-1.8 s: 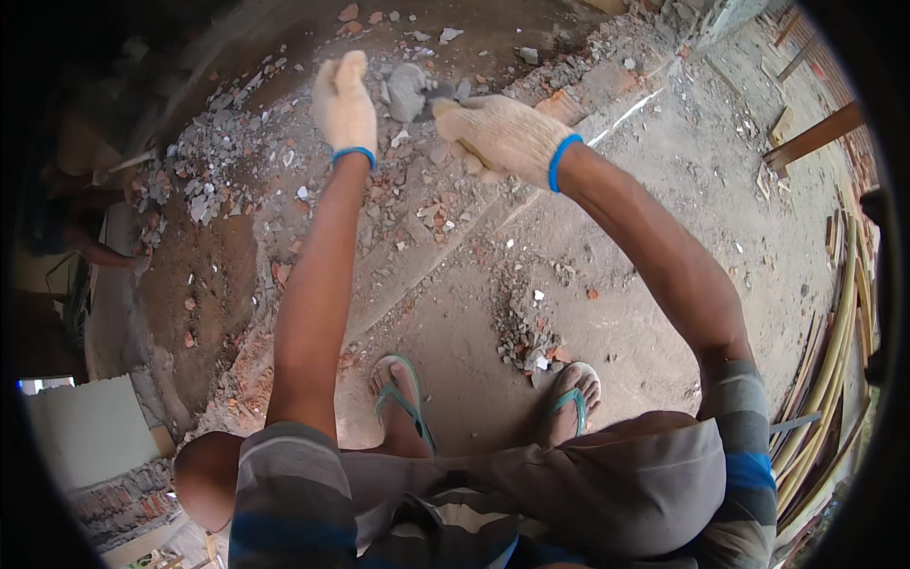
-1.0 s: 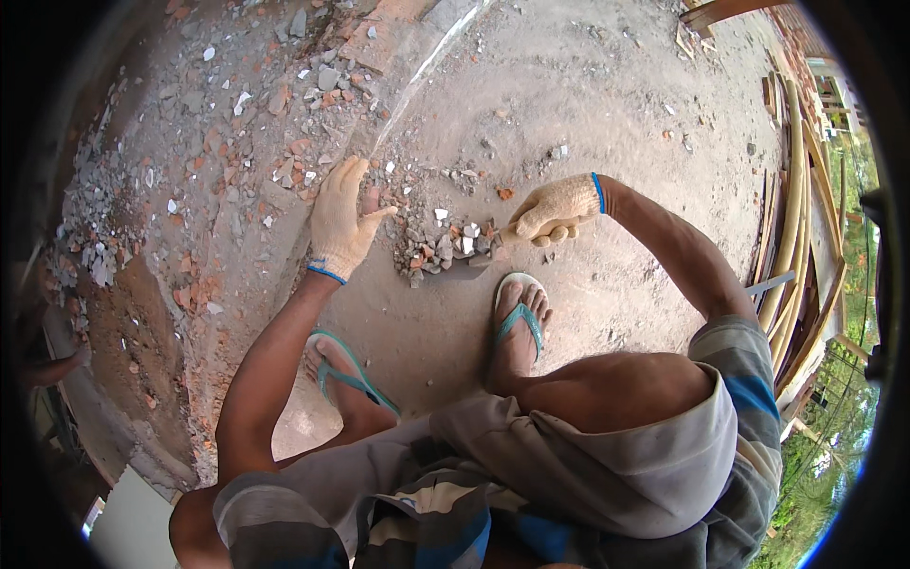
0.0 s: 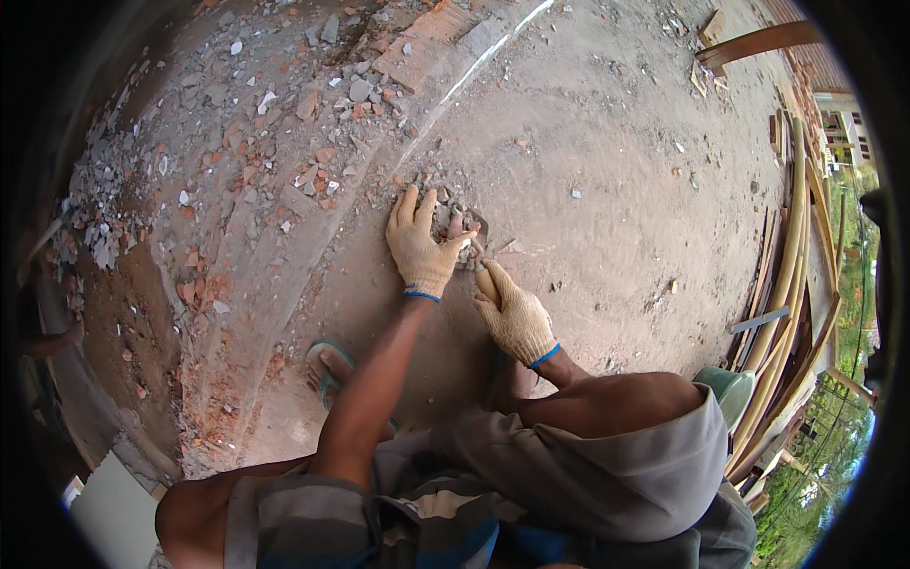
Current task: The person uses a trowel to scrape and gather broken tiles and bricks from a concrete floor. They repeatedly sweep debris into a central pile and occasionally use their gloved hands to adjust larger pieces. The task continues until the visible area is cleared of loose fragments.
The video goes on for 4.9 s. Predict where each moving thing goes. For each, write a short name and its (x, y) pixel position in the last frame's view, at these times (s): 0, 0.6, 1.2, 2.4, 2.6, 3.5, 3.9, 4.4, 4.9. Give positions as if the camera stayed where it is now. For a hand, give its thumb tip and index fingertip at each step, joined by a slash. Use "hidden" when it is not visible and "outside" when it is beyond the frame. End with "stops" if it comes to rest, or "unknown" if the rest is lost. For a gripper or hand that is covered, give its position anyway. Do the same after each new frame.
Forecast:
steel trowel with wooden handle: (479, 253) (363, 153) (485, 179) (496, 259) (463, 262) (434, 170) (482, 233) (498, 211) (472, 256)
small heap of brick and tile fragments: (455, 225) (361, 118) (436, 232) (473, 237) (450, 217) (431, 258) (432, 221) (440, 205) (448, 224)
left hand: (464, 230)/(429, 193) (350, 99)/(307, 95) (414, 226)/(385, 175) (461, 229)/(434, 188) (471, 244)/(449, 200) (236, 92)/(197, 71) (410, 232)/(384, 187) (438, 227)/(396, 184) (473, 243)/(456, 206)
right hand: (483, 297)/(494, 259) (405, 193)/(415, 154) (496, 242)/(498, 203) (486, 318)/(501, 286) (460, 313)/(472, 277) (499, 223)/(480, 177) (533, 270)/(511, 238) (496, 266)/(511, 240) (474, 302)/(477, 273)

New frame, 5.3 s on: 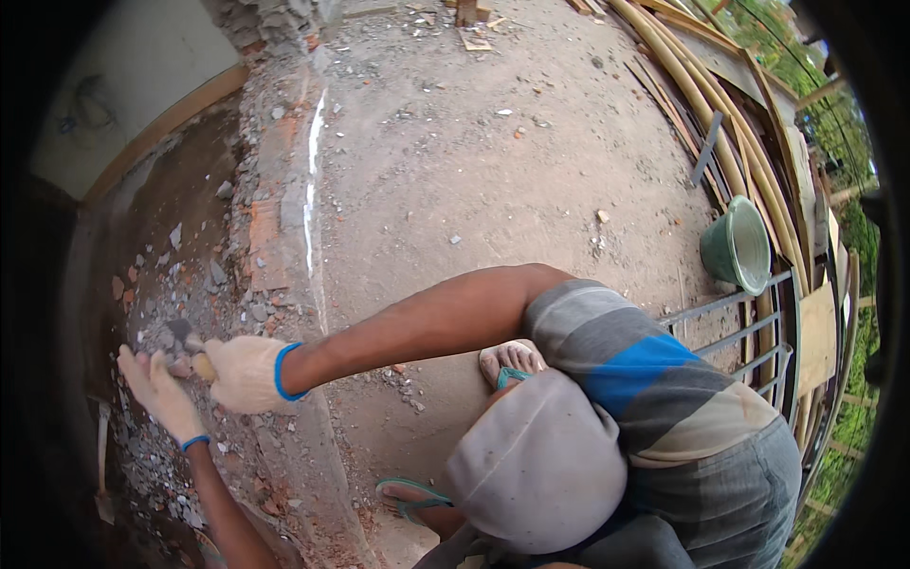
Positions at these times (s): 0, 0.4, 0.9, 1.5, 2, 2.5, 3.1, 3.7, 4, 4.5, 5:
steel trowel with wooden handle: (191, 350) (412, 310) (630, 221) hidden hidden (627, 242) stops
left hand: (161, 356)/(132, 347) (213, 469)/(204, 451) (349, 510)/(328, 495) (560, 543)/(570, 541) (509, 568)/outside (258, 442)/(245, 410) (301, 338)/(303, 306) (315, 314)/(312, 284) (310, 316)/(304, 288) (290, 362)/(274, 338) (297, 464)/(280, 455)
right hand: (228, 393)/(230, 368) (429, 365)/(418, 327) (584, 244)/(590, 219) (421, 213)/(404, 214) (426, 245)/(405, 240) (486, 322)/(474, 310) (588, 472)/(593, 461) outside (547, 554)/(553, 545) (724, 340)/(724, 334) (731, 280)/(728, 267)

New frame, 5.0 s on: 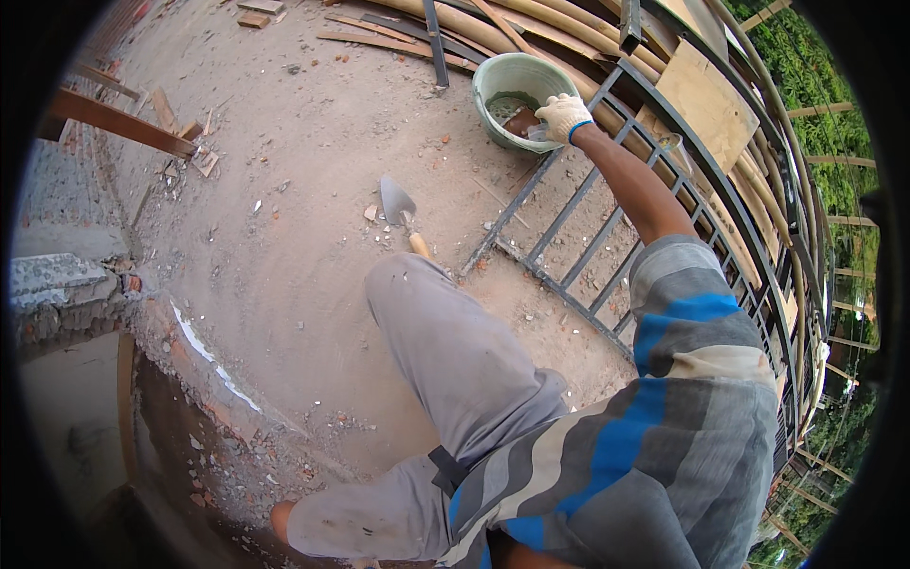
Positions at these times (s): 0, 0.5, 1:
clear plastic bag of orange-brown drink: (525, 122) (524, 103) (508, 128)
left hand: (351, 505)/(343, 505) (370, 526)/(371, 524) (253, 480)/(240, 479)
right hand: (551, 132)/(542, 120) (554, 88)/(553, 84) (525, 89)/(517, 80)

